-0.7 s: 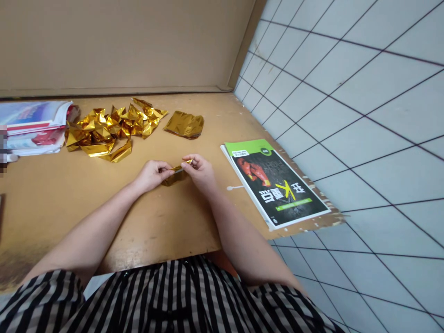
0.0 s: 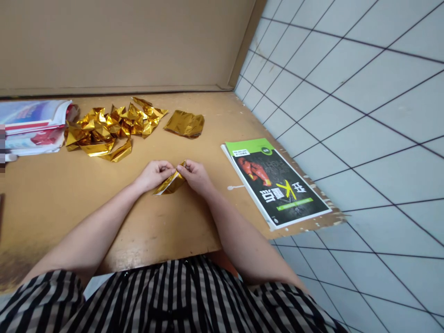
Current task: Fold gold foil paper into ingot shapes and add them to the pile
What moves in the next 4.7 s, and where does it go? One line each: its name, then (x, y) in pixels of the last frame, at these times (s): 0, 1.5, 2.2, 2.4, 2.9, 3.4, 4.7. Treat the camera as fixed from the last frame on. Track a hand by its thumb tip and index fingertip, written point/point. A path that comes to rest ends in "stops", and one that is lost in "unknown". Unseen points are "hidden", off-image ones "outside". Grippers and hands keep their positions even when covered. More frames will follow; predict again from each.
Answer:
folded gold foil paper: (172, 181) (172, 184) (184, 164) (184, 164) (182, 164) (180, 163) (173, 161)
left hand: (180, 171)/(172, 175) (181, 175)/(173, 177) (173, 170)/(167, 177) (173, 171)/(166, 175) (170, 168)/(167, 171) (170, 165)/(168, 166) (166, 164)/(163, 159)
right hand: (172, 165)/(179, 172) (174, 167)/(184, 174) (193, 151)/(202, 164) (193, 150)/(202, 164) (193, 151)/(202, 164) (190, 153)/(198, 164) (183, 161)/(185, 159)

